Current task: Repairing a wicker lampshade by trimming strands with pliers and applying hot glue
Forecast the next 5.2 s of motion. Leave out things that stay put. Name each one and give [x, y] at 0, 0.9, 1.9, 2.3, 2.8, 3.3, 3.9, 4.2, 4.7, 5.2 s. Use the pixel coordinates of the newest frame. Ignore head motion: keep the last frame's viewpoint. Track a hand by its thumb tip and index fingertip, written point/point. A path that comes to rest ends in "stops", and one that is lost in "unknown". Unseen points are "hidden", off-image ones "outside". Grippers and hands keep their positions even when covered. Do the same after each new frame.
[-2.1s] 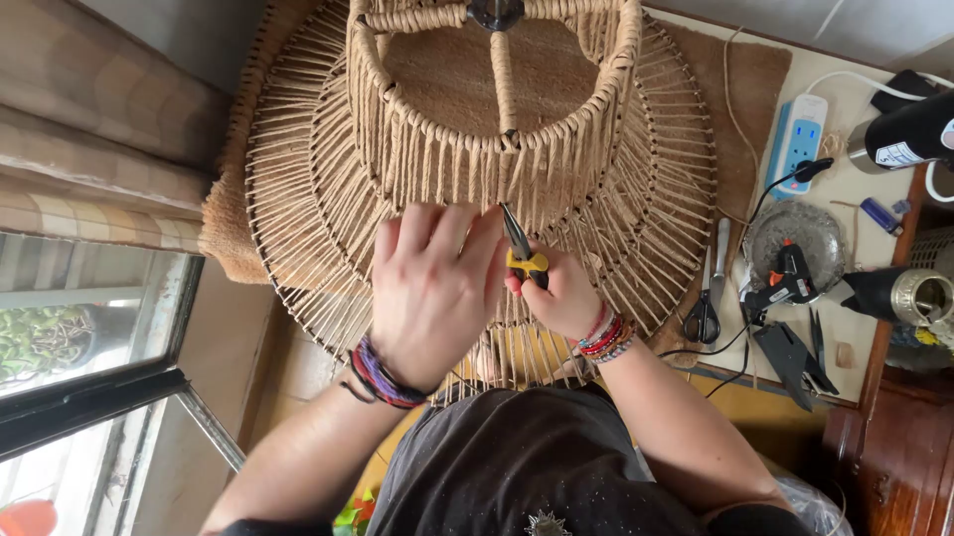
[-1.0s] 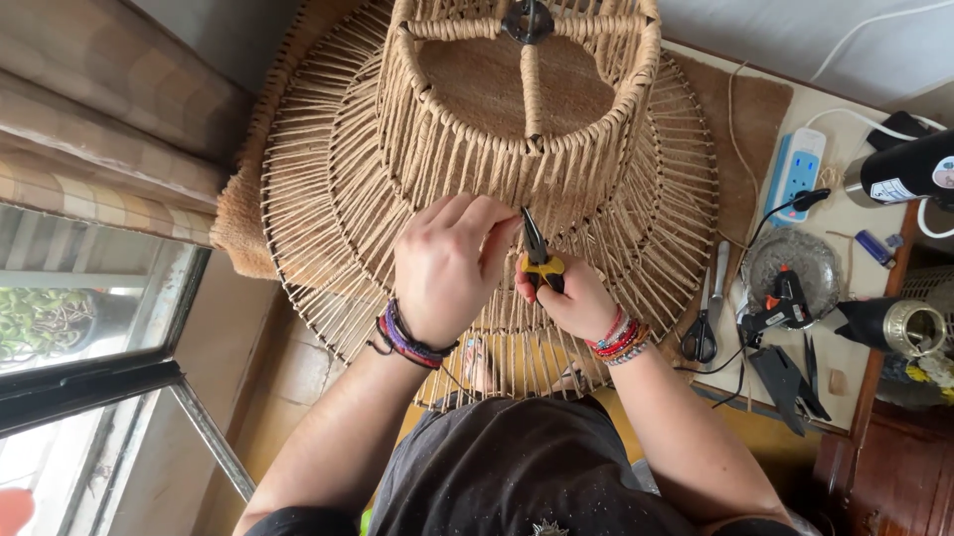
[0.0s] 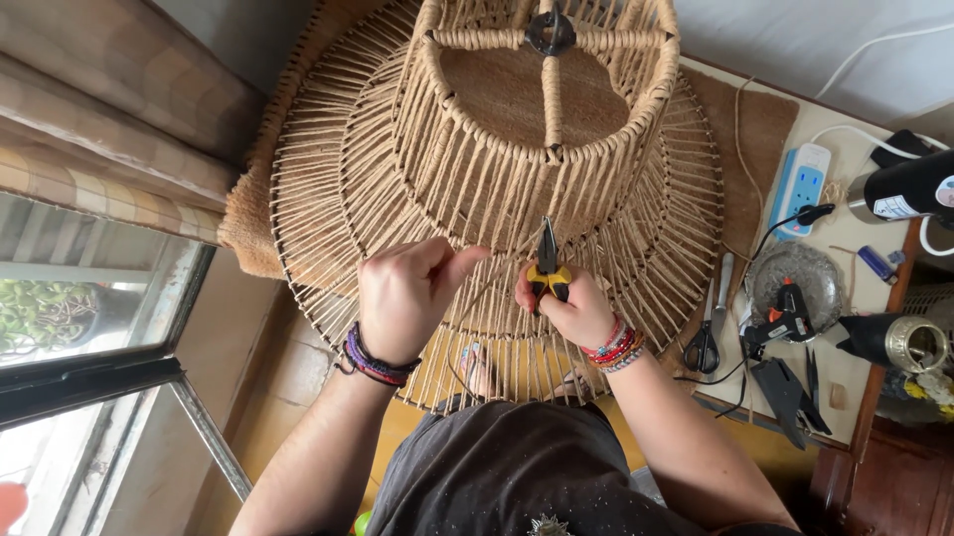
yellow and black needle-nose pliers: [547, 272] [552, 283] [549, 279] [544, 258] [541, 259] [538, 262] [532, 265] [538, 259] [533, 258] [535, 267]
left hand: [480, 253]/[448, 281] [541, 243]/[534, 253] [528, 241]/[525, 256] [529, 232]/[533, 237] [524, 228]/[525, 238] [526, 232]/[520, 240] [529, 234]/[524, 242] [531, 235]/[533, 238] [522, 239]/[524, 238] [520, 240]/[522, 244]
right hand: [543, 303]/[523, 299] [546, 305]/[537, 304] [547, 312]/[523, 299] [545, 291]/[529, 286] [537, 288]/[517, 294] [536, 287]/[519, 294] [531, 296]/[517, 298] [523, 298]/[513, 290] [526, 295]/[509, 292] [536, 294]/[520, 302]

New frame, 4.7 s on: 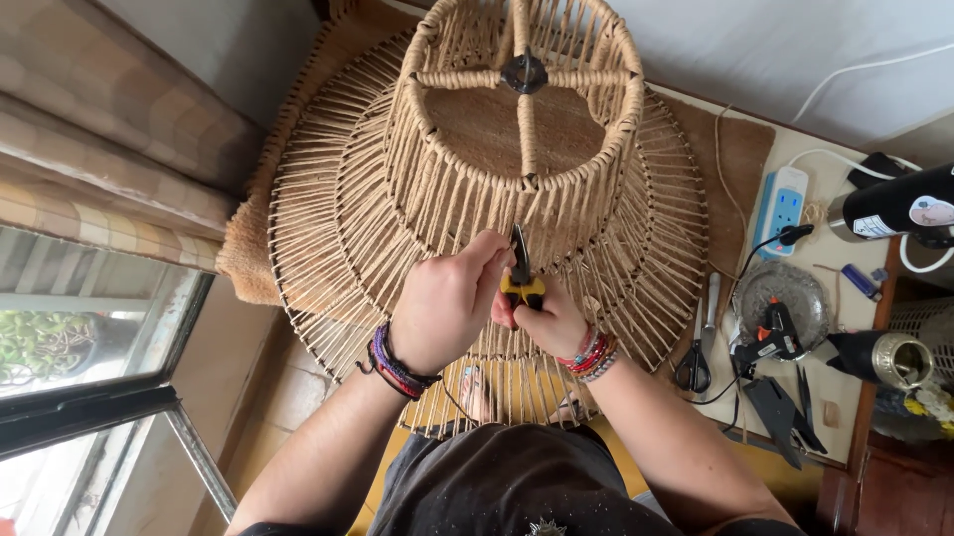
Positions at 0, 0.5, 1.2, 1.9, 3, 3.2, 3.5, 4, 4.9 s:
yellow and black needle-nose pliers: [522, 280] [523, 288] [665, 370] hidden [714, 350] stops
dark gray stapler: [781, 417] [781, 417] [781, 417] [779, 411] [650, 336] [600, 325] [553, 301] [537, 275] [542, 282]
left hand: [504, 261]/[507, 260] [503, 262]/[505, 266] [707, 368]/[714, 331] [710, 358]/[708, 318] [631, 353]/[630, 327] [516, 273]/[501, 248] [496, 258]/[497, 262] [488, 247]/[491, 253] [486, 255]/[491, 255]
right hand: [514, 316]/[497, 313] [523, 314]/[507, 322] [663, 389]/[665, 379] [793, 452]/[818, 412] [634, 367]/[631, 341] [573, 342]/[581, 335] [531, 328]/[541, 318] [524, 307]/[524, 300] [524, 322]/[525, 312]

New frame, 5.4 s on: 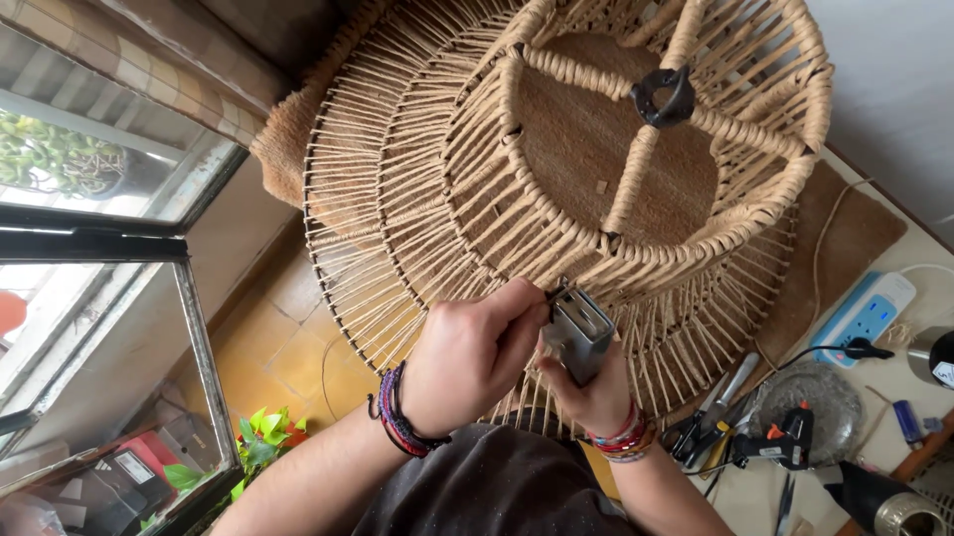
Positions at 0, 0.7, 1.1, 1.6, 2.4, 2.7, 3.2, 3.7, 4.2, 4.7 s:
yellow and black needle-nose pliers: [718, 432] [718, 432] [718, 432] [718, 432] [798, 459] [841, 512] [664, 423] [610, 388] stops
dark gray stapler: [578, 333] [580, 365] [596, 421] [688, 481] [722, 427] [734, 453] [727, 429] stops
left hand: [535, 321]/[540, 319] [539, 326]/[563, 296] [588, 453]/[619, 428] [739, 520]/[776, 451] [734, 456]/[758, 416] [765, 452]/[776, 425] [686, 441]/[702, 406] [553, 320]/[542, 310] [548, 300]/[545, 304] [555, 307]/[544, 310]
right hand: [525, 348]/[542, 332] [550, 381]/[555, 361] [568, 427]/[590, 380] [687, 457]/[699, 448] [810, 496]/[812, 468] outside [627, 449]/[624, 464] [610, 432]/[593, 396] [614, 433]/[607, 369] [623, 434]/[619, 375]

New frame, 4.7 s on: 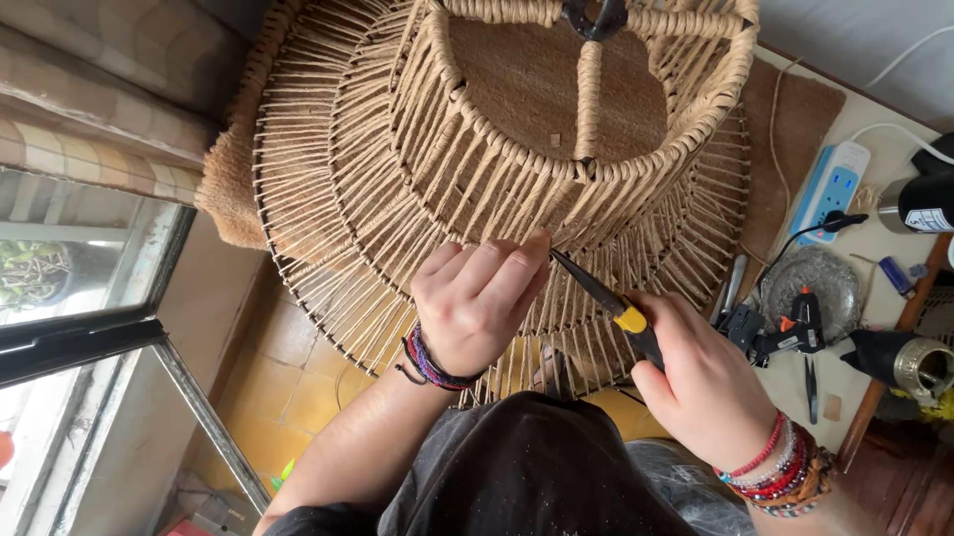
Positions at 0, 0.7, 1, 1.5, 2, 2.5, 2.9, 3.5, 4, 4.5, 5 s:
yellow and black needle-nose pliers: [626, 316] [627, 320] [626, 316] [638, 312] [612, 309] [636, 295] [628, 299] [589, 309] [603, 294] [625, 325] [710, 382]
left hand: [551, 244]/[541, 251] [550, 247]/[541, 248] [552, 244]/[537, 256] [551, 240]/[544, 243] [540, 255]/[543, 241] [542, 248]/[547, 237] [551, 249]/[552, 230] [537, 244]/[543, 237] [535, 244]/[540, 243] [559, 250]/[553, 239] [623, 284]/[583, 268]
right hand: [651, 356]/[630, 302] [652, 362]/[630, 313] [651, 359]/[628, 315] [659, 350]/[629, 345] [649, 361]/[610, 368] [650, 319]/[622, 337] [646, 333]/[618, 346] [615, 369]/[568, 363] [614, 314]/[611, 285] [642, 342]/[619, 293] [711, 412]/[720, 379]

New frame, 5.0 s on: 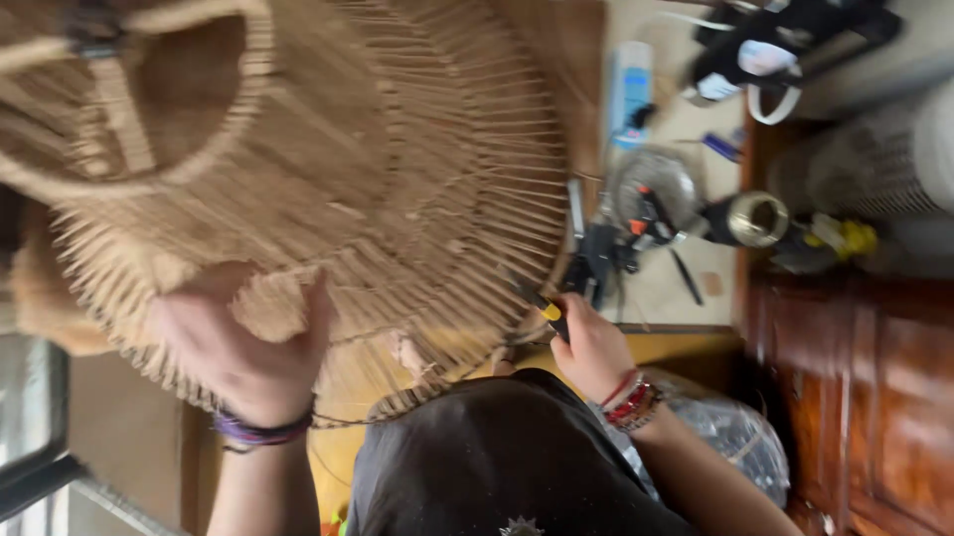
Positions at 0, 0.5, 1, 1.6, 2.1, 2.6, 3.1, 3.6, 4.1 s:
yellow and black needle-nose pliers: [549, 310] [658, 307] [657, 283] stops
dark gray stapler: [599, 261] [610, 254] [610, 245] [481, 253] [326, 273] [330, 262] stops
left hand: [314, 263]/[249, 264] [614, 292]/[600, 237] [626, 281]/[592, 208] [504, 303]/[409, 234] [190, 262]/[198, 270] [171, 259]/[179, 279] [164, 262]/[175, 278] [164, 262]/[176, 281] [190, 268]/[190, 234]
right hand: [561, 336]/[556, 303] [651, 326]/[673, 319] [658, 300]/[680, 276] [475, 259]/[476, 246] [307, 309]/[332, 299] [312, 301]/[325, 299] [315, 299]/[306, 253] [321, 313]/[350, 313] [321, 307]/[315, 297]

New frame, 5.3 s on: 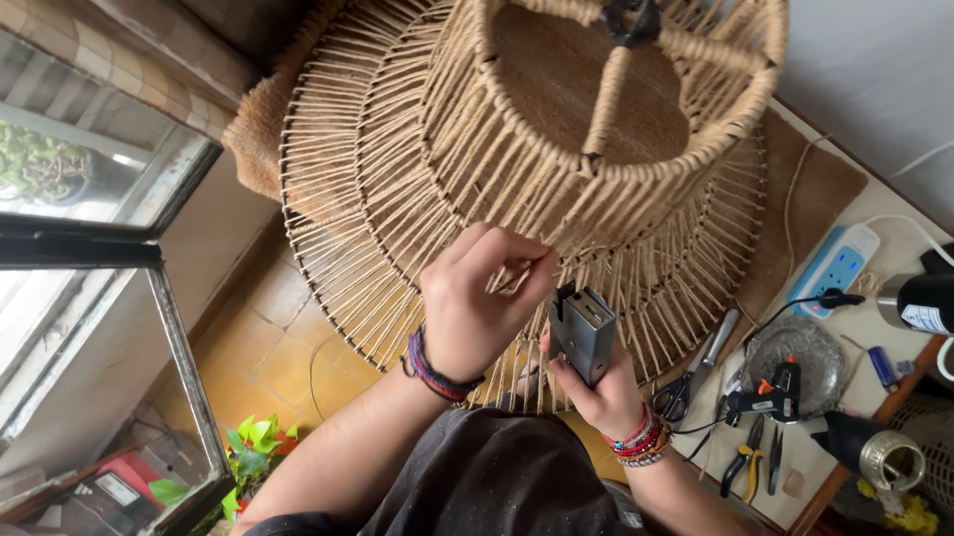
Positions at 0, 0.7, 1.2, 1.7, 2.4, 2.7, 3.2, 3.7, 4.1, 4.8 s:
yellow and black needle-nose pliers: [748, 453] [748, 453] [748, 451] [720, 397] [606, 325] [611, 329] [613, 333] [614, 339] [612, 333] [644, 312]
dark gray stapler: [583, 332] [760, 402] [730, 375] [724, 364] [724, 364] [724, 364] [724, 364] [724, 364] [724, 364] hidden
left hand: [552, 253]/[540, 255] [763, 433]/[781, 347] [726, 397]/[738, 341] [751, 411]/[770, 370] [536, 239]/[531, 230] [540, 240]/[533, 235] [540, 238]/[534, 231] [546, 228]/[533, 242] [534, 251]/[546, 241] [545, 230]/[547, 225]
right hand: [552, 356]/[546, 344] [736, 442]/[763, 431] [736, 467]/[759, 469] [710, 434]/[717, 398] [618, 364]/[613, 310] [622, 364]/[616, 312] [625, 365]/[621, 310] [630, 383]/[617, 331] [622, 364]/[600, 352] [665, 352]/[625, 336]

